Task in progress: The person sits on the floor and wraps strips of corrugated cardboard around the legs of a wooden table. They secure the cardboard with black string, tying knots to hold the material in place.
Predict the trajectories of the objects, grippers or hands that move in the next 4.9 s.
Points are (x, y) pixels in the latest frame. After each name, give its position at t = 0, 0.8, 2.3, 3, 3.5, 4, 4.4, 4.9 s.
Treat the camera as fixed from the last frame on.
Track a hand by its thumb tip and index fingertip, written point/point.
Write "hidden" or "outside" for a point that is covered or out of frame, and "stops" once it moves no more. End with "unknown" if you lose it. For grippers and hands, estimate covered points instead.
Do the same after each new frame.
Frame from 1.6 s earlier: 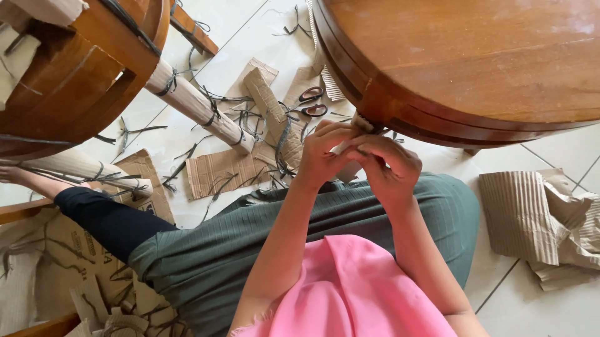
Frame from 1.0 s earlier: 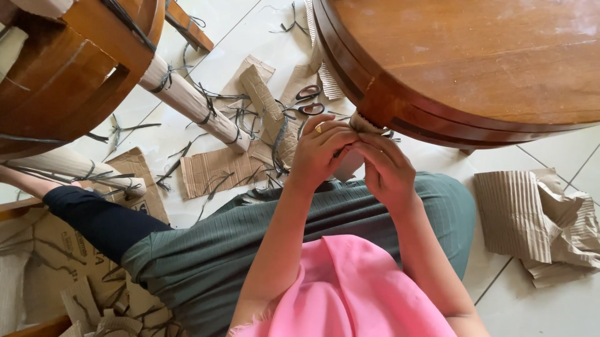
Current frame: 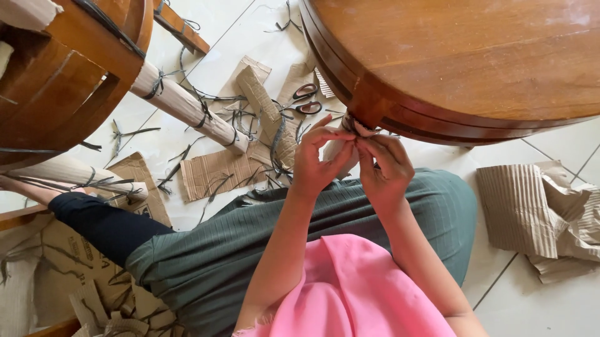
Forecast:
black string: hidden hidden hidden hidden (307, 179) (311, 186) (336, 172) (351, 166)
left hand: (355, 142)/(339, 137) (349, 142)/(329, 130) (350, 146)/(333, 135) (320, 133)/(306, 137) (313, 208)/(313, 202) (306, 186)/(308, 180) (317, 170)/(324, 170) (329, 175)/(331, 173)
right hand: (363, 140)/(359, 138) (363, 141)/(355, 139) (368, 141)/(364, 143) (346, 173)/(357, 174) (318, 184)/(313, 178) (319, 198)/(318, 197) (363, 176)/(356, 168) (387, 153)/(385, 152)

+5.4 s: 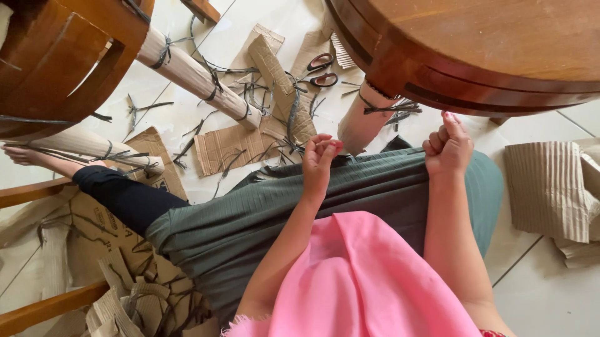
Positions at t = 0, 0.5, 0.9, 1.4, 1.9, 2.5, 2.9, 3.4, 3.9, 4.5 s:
black string: (389, 131) (396, 123) (391, 123) (386, 128) (380, 139) (377, 138) (372, 134) (367, 135) stops
left hand: (333, 144)/(331, 137) (351, 92)/(345, 71) (353, 97)/(352, 87) (345, 136)/(338, 133) (363, 135)/(375, 135) (372, 140)/(382, 140) (371, 140)/(374, 138) (365, 136)/(363, 125) (366, 132)/(363, 121) (368, 141)/(369, 144)
right hand: (446, 115)/(445, 114) (403, 106)/(416, 118) (396, 115)/(402, 125) (393, 133)/(391, 131) (385, 149)/(386, 149) (374, 153)/(370, 155) (373, 142)/(370, 139) (373, 141)/(364, 141) (372, 141)/(364, 140) (370, 143)/(366, 145)

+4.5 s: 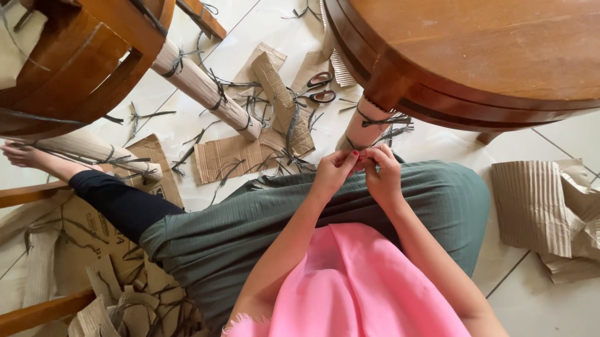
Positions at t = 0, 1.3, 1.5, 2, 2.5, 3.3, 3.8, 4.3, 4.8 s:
left hand: (363, 153)/(364, 156) (361, 152)/(363, 155) (367, 149)/(368, 149) (364, 148)/(370, 147) (356, 149)/(363, 148) (356, 141)/(356, 136) (358, 151)/(350, 135) (356, 151)/(341, 133) (357, 152)/(339, 138)
right hand: (364, 155)/(361, 156) (375, 141)/(378, 143) (376, 150)/(378, 151) (373, 153)/(376, 142) (374, 147)/(363, 148) (373, 146)/(363, 145) (369, 146)/(363, 146) (364, 148)/(364, 148) (363, 151)/(362, 149)

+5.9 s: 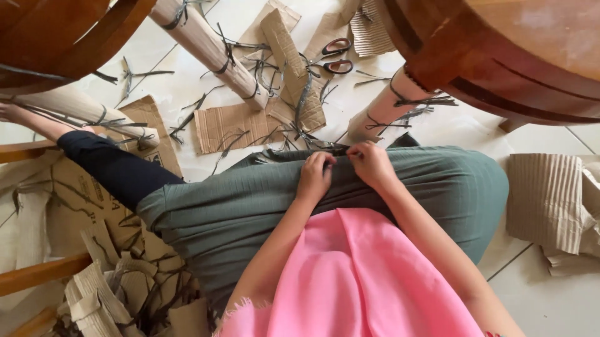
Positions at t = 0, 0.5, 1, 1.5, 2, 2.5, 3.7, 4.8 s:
long black string: (305, 108) (301, 121) (323, 118) (307, 135) (341, 126) (361, 137) (374, 139) (376, 122)
bundle of black strings: (292, 154) (292, 154) (292, 154) (290, 155) (302, 154) (307, 152) stops
left hand: (331, 166)/(333, 163) (328, 171)/(332, 167) (327, 161)/(318, 139) (323, 163)/(318, 159) (333, 171)/(327, 150) (355, 127)/(361, 127) (381, 148)/(382, 141) (341, 132)/(345, 137)
right hand: (350, 156)/(348, 155) (334, 152)/(331, 144) (340, 146)/(339, 139) (327, 151)/(323, 143) (367, 138)/(361, 132) (379, 147)/(375, 147) (391, 144)/(386, 134) (417, 115)/(409, 130)

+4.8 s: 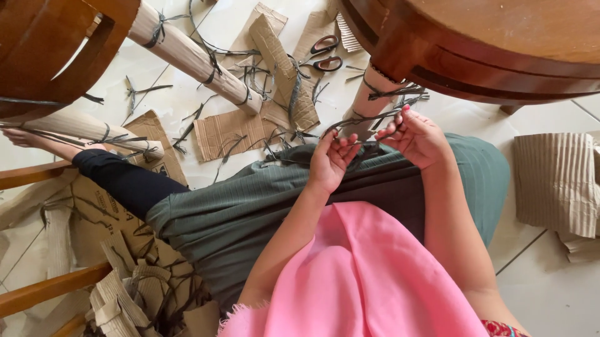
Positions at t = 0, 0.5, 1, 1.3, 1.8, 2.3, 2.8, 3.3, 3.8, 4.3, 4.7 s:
long black string: (364, 119) (361, 134) (375, 133) (385, 133) (402, 115) (345, 112) (340, 103) (347, 111) (345, 116) stops
left hand: (333, 131)/(336, 136) (306, 133)/(308, 139) (353, 165)/(337, 159) (307, 159)/(301, 157) (334, 168)/(311, 148) (338, 103)/(333, 81) (342, 113)/(344, 112) (343, 136)/(334, 125) (354, 142)/(351, 140) (361, 149)/(361, 156) (368, 152)/(368, 153)
right hand: (407, 108)/(399, 124) (420, 110)/(426, 127) (409, 109)/(422, 130) (436, 96)/(430, 115) (440, 98)/(433, 96) (395, 104)/(393, 107) (382, 117)/(382, 121) (391, 134)/(395, 132) (373, 130)/(371, 131) (370, 129)/(369, 130) (378, 139)/(373, 139)

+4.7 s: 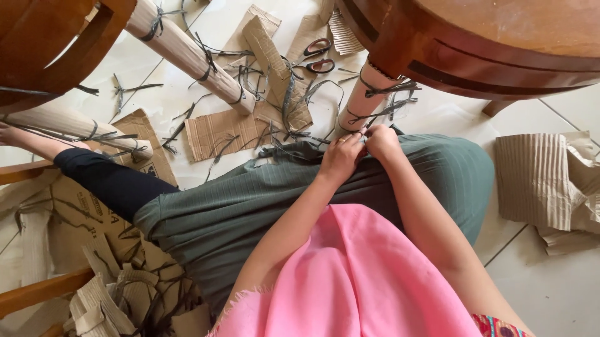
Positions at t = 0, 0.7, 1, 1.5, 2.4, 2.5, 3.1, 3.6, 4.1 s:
left hand: (360, 149)/(361, 150) (366, 141)/(362, 144) (356, 144)/(352, 145) (347, 146)/(345, 145) (352, 142)/(351, 142) (351, 141)/(350, 141) (357, 143)/(355, 142) (370, 143)/(371, 147) (370, 143)/(366, 149)
right hand: (368, 138)/(364, 138) (375, 152)/(373, 159) (357, 161)/(356, 161) (345, 165)/(341, 163) (376, 135)/(370, 132) (376, 132)/(372, 125) (365, 126)/(369, 122) (380, 144)/(377, 144) (378, 152)/(373, 152)

